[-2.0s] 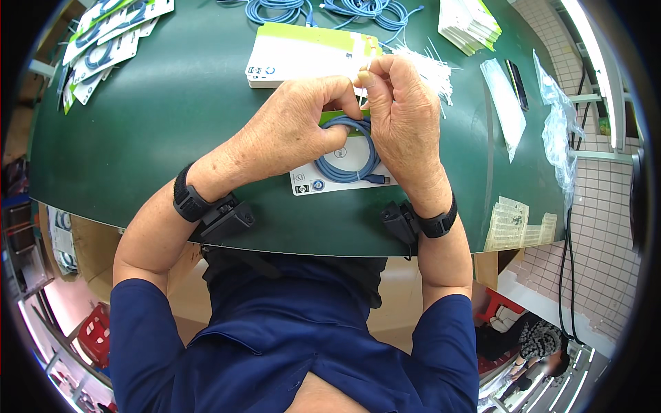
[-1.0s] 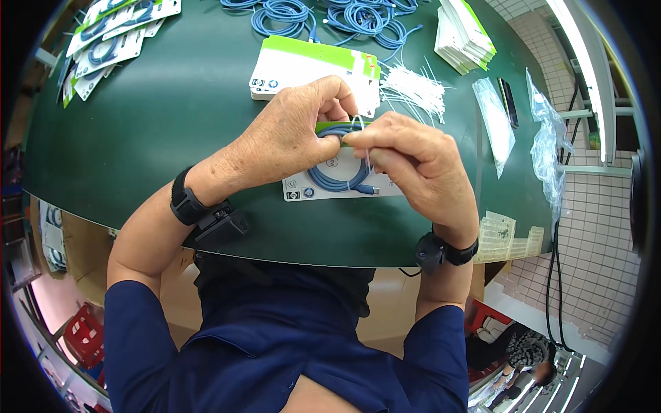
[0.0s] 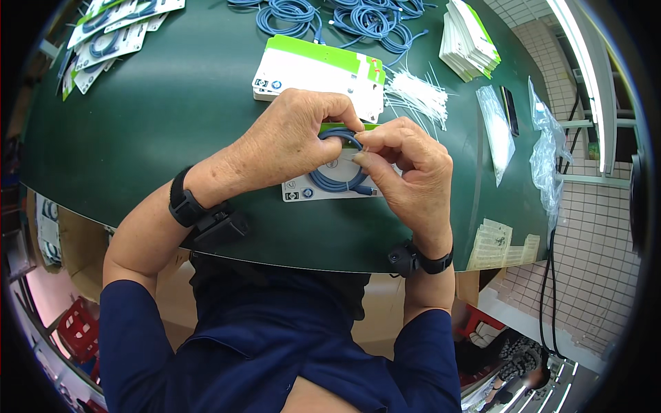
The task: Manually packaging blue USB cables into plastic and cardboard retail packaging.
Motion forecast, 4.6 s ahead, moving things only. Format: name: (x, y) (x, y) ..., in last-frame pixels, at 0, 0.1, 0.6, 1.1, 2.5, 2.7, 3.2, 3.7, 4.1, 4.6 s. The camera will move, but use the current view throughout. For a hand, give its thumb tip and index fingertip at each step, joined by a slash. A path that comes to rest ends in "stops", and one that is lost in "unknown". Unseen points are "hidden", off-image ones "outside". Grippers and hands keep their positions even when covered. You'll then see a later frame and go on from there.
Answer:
green and white retail card with coiled blue USB cable: (342, 163) (341, 164) (344, 170) hidden (339, 167) (340, 174) (355, 167) (362, 171) (361, 175) (364, 180)
right hand: (360, 156)/(359, 141) (360, 157)/(361, 142) (365, 160)/(374, 163) (362, 161)/(375, 172) (355, 160)/(360, 164) (358, 168)/(357, 167) (445, 120)/(448, 119) (363, 165)/(357, 135) (356, 174)/(355, 148) (371, 138)/(375, 136)

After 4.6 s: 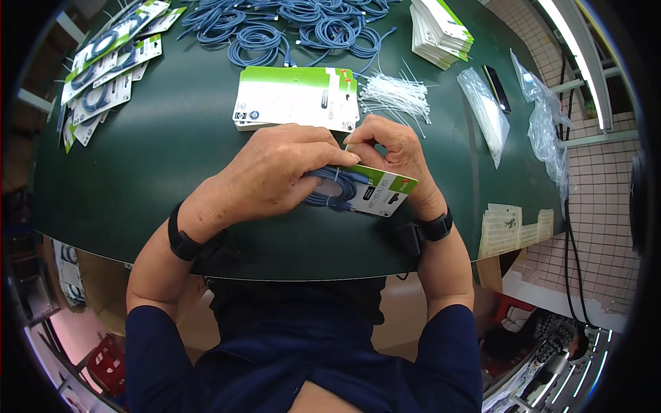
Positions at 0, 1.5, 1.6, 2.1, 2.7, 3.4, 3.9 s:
green and white retail card with coiled blue USB cable: (349, 189) (304, 161) (302, 161) (305, 185) (304, 57) (346, 91) (341, 69)
left hand: (312, 173)/(348, 160) (283, 156)/(304, 142) (279, 158)/(297, 143) (281, 181)/(286, 173) (277, 48)/(282, 36) (304, 80)/(303, 40) (294, 79)/(294, 53)
right hand: (351, 148)/(353, 145) (299, 132)/(296, 128) (294, 128)/(290, 123) (317, 157)/(315, 146) (422, 130)/(406, 114) (365, 126)/(367, 113) (357, 127)/(364, 116)

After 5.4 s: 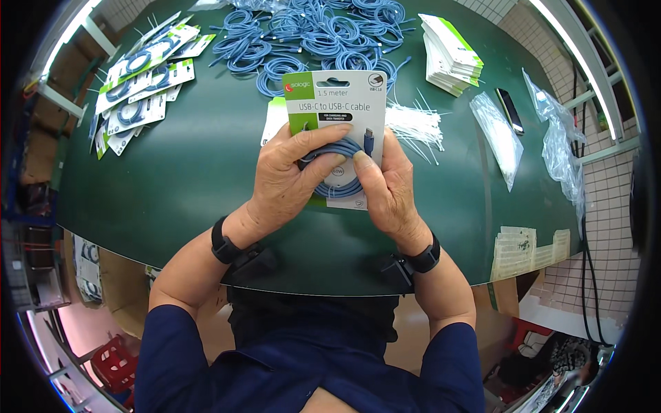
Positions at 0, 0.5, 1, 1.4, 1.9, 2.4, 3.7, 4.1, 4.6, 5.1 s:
green and white retail card with coiled blue USB cable: (335, 141) (331, 142) (339, 145) (338, 142) (337, 145) (358, 130) (366, 122) (342, 114) (342, 179) (347, 147)
white zip tie: hidden hidden hidden hidden hidden hidden (332, 126) (331, 98) (360, 175) (377, 154)
left hand: (339, 160)/(344, 135) (336, 151)/(339, 130) (335, 150)/(341, 129) (331, 147)/(336, 131) (335, 152)/(340, 135) (325, 143)/(293, 88) (350, 164)/(342, 133) (314, 129)/(294, 83) (337, 165)/(332, 97) (327, 143)/(328, 112)
right hand: (357, 156)/(351, 125) (351, 148)/(345, 123) (359, 140)/(350, 126) (353, 139)/(347, 115) (341, 150)/(345, 122) (367, 130)/(364, 112) (377, 128)/(374, 113) (460, 102)/(455, 89) (355, 189)/(355, 168) (360, 162)/(363, 136)

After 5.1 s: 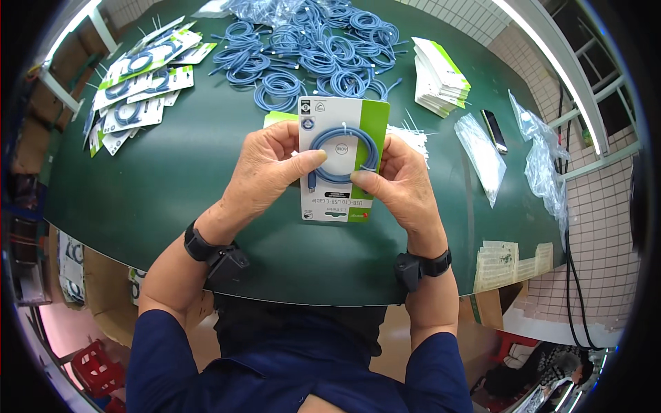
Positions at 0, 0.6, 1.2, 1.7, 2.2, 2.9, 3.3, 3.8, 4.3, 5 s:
green and white retail card with coiled blue USB cable: (340, 160) (327, 166) (333, 174) (332, 173) (330, 169) (329, 165) (332, 166) (340, 229) (312, 126) (311, 131)
white zip tie: (368, 168) (349, 177) hidden hidden (353, 181) (354, 180) (358, 181) (381, 215) hidden hidden
white zip tie: hidden hidden hidden hidden hidden hidden (378, 156) (382, 128) (387, 139) (392, 197)
left hand: (322, 155)/(323, 127) (324, 160)/(329, 140) (334, 166)/(336, 145) (330, 166)/(334, 145) (323, 160)/(328, 142) (318, 159)/(321, 139) (324, 163)/(328, 142) (328, 212)/(348, 205) (302, 138)/(301, 120) (323, 165)/(302, 150)
right hand: (352, 175)/(355, 150) (337, 186)/(340, 147) (340, 155)/(356, 124) (348, 160)/(361, 104) (394, 159)/(395, 156) (384, 151)/(391, 151) (380, 159)/(388, 156) (392, 145)/(393, 144) (377, 143)/(378, 138) (363, 189)/(375, 182)

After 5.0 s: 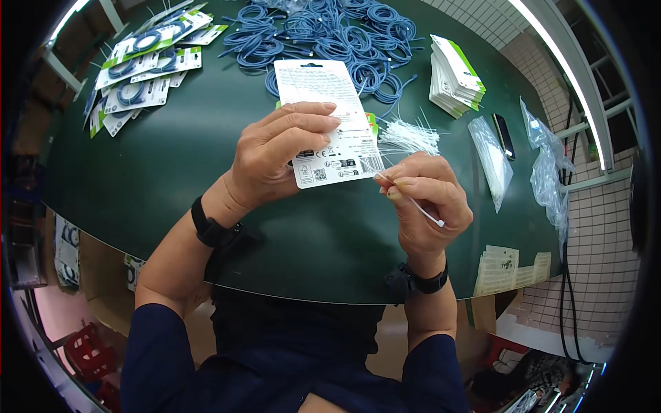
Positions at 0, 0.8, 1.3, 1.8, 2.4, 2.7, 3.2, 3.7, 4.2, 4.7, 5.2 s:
green and white retail card with coiled blue USB cable: (328, 124) (326, 148) (365, 235) (333, 175) (344, 181) (347, 175) (342, 169) (344, 172) (342, 176) (347, 187) (346, 184)
white zip tie: (411, 200) (388, 199) (411, 203) (350, 165) (358, 170) (361, 176) (352, 186) (352, 189) (357, 199) (375, 157) (366, 172)
left hand: (338, 160)/(319, 143) (334, 176)/(338, 165) (365, 235)/(370, 223) (314, 122)/(331, 126) (348, 157)/(357, 138) (346, 158)/(357, 137) (337, 148)/(350, 131) (337, 149)/(350, 132) (342, 154)/(353, 136) (350, 165)/(361, 145) (347, 166)/(357, 144)
right hand: (381, 189)/(396, 183) (362, 191)/(368, 184) (379, 233)/(384, 217) (359, 174)/(355, 172) (354, 169)/(361, 168) (354, 170)/(367, 171) (334, 201)/(355, 201) (329, 209)/(352, 207) (352, 178)/(361, 178) (377, 152)/(383, 141) (365, 177)/(365, 174)

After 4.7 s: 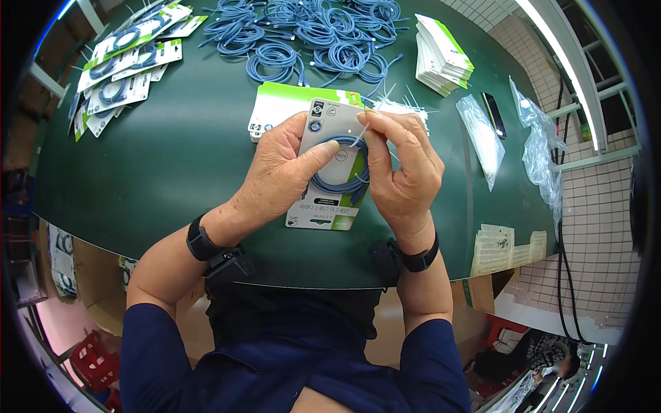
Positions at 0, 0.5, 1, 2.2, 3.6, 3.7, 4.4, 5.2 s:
green and white retail card with coiled blue USB cable: (333, 167) (332, 164) (330, 160) (332, 162) (344, 176) (344, 176) (344, 181) (312, 155)
white zip tie: hidden hidden hidden hidden (365, 196) (365, 196) (362, 202) (339, 158)
white zip tie: (360, 134) (351, 150) (352, 151) (352, 155) (349, 166) (350, 165) (350, 161) (316, 114)
left hand: (335, 145)/(345, 124) (332, 145)/(341, 123) (332, 142)/(340, 120) (335, 147)/(344, 126) (337, 163)/(348, 134) (337, 164)/(347, 135) (338, 171)/(346, 141) (312, 114)/(307, 98)
right hand: (362, 129)/(367, 117) (351, 156)/(350, 151) (356, 149)/(361, 146) (354, 147)/(361, 145) (369, 131)/(360, 130) (366, 132)/(357, 130) (358, 123)/(359, 128) (346, 134)/(336, 127)

